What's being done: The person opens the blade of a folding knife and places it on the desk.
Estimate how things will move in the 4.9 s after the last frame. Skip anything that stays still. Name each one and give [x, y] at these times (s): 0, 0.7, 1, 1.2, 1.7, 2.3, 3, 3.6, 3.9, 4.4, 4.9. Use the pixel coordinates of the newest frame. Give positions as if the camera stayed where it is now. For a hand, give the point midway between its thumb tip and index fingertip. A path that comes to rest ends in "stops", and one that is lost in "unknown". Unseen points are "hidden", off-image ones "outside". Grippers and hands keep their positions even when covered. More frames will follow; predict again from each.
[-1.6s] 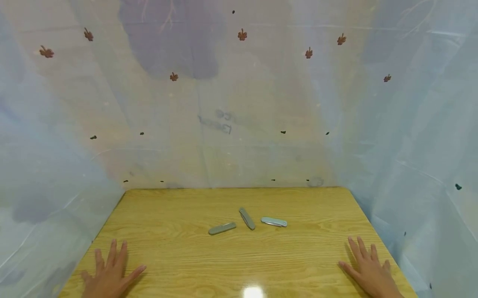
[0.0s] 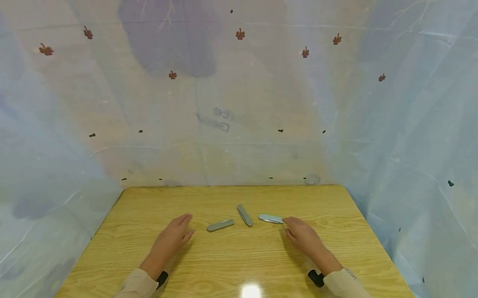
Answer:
gray-green folding knife: [220, 225] [220, 225] [223, 225] [223, 225] [223, 227] [217, 227] [234, 224] [237, 228] stops
left hand: [189, 225] [209, 233] [210, 232] [211, 232] [209, 234] [206, 235] [226, 232] [234, 234] stops
right hand: [282, 227] [247, 227] [236, 228] [232, 231] [227, 230] [231, 229] [234, 222] [236, 225] [239, 226] stops

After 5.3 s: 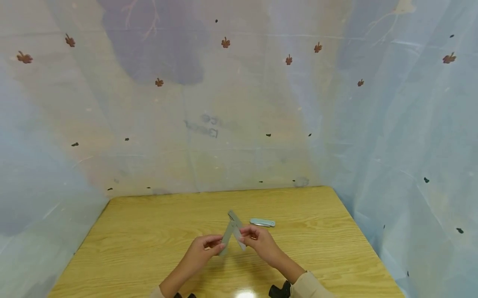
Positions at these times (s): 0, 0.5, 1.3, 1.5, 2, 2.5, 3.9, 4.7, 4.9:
gray-green folding knife: [229, 234] [235, 240] [239, 249] [239, 253] [236, 250] [231, 243] [206, 235] [204, 234] [196, 231]
left hand: [222, 243] [222, 247] [220, 254] [219, 255] [218, 254] [215, 249] [190, 235] [195, 234] [204, 227]
right hand: [235, 237] [242, 243] [245, 253] [244, 255] [242, 253] [240, 248] [213, 234] [218, 232] [226, 226]

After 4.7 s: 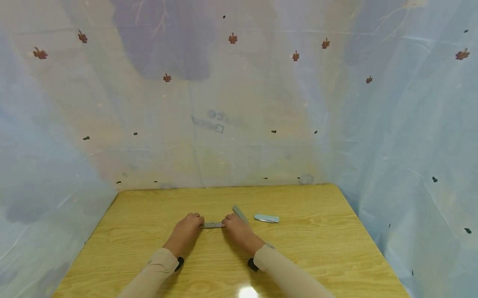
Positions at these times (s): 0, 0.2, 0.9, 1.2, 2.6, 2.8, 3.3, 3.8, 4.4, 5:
gray-green folding knife: [210, 225] [201, 220] stops
gray-green folding knife: [240, 215] [240, 215] [243, 218] [244, 219] [245, 209] [246, 208] [246, 208] [243, 208] [231, 214] [223, 220]
left hand: [200, 227] [209, 221] [240, 216] [240, 218] [242, 211] [243, 209] [243, 209] [239, 209] [225, 209] [211, 221]
right hand: [223, 226] [231, 221] [240, 223] [243, 224] [248, 204] [249, 202] [247, 200] [248, 201] [248, 208] [242, 222]

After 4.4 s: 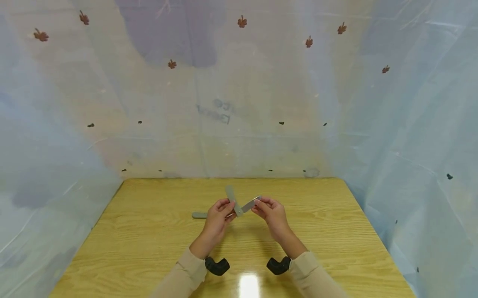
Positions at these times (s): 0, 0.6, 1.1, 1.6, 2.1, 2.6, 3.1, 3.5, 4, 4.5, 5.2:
gray-green folding knife: [237, 208] [228, 214] [222, 221] [219, 225] stops
light blue folding knife: [274, 213] [274, 213] [274, 213] [274, 213] [274, 213] [274, 213] [274, 213] [274, 213] [274, 213] [274, 213] [286, 214]
left hand: [230, 202] [215, 213] [208, 222] [203, 229] [202, 228] [202, 227] [202, 227] [207, 221] [237, 201] [256, 200] [260, 208]
right hand: [254, 202] [247, 215] [240, 222] [235, 224] [233, 225] [233, 225] [232, 224] [236, 222] [270, 211] [286, 207] [278, 212]

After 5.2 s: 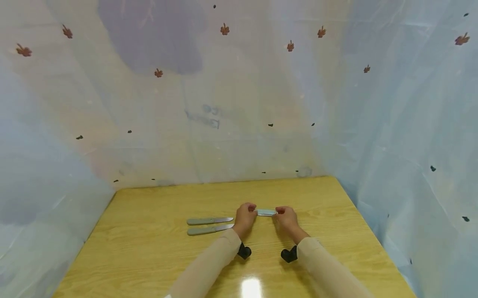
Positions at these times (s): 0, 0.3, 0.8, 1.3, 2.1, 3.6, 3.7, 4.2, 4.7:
light blue folding knife: [267, 213] [266, 212] [265, 211] [260, 220] [252, 222] [213, 241] stops
left hand: [254, 210] [252, 209] [252, 205] [252, 206] [245, 208] [188, 235] [188, 236] [185, 239] [184, 240]
right hand: [272, 213] [270, 215] [265, 216] [258, 218] [251, 217] [226, 239] stops

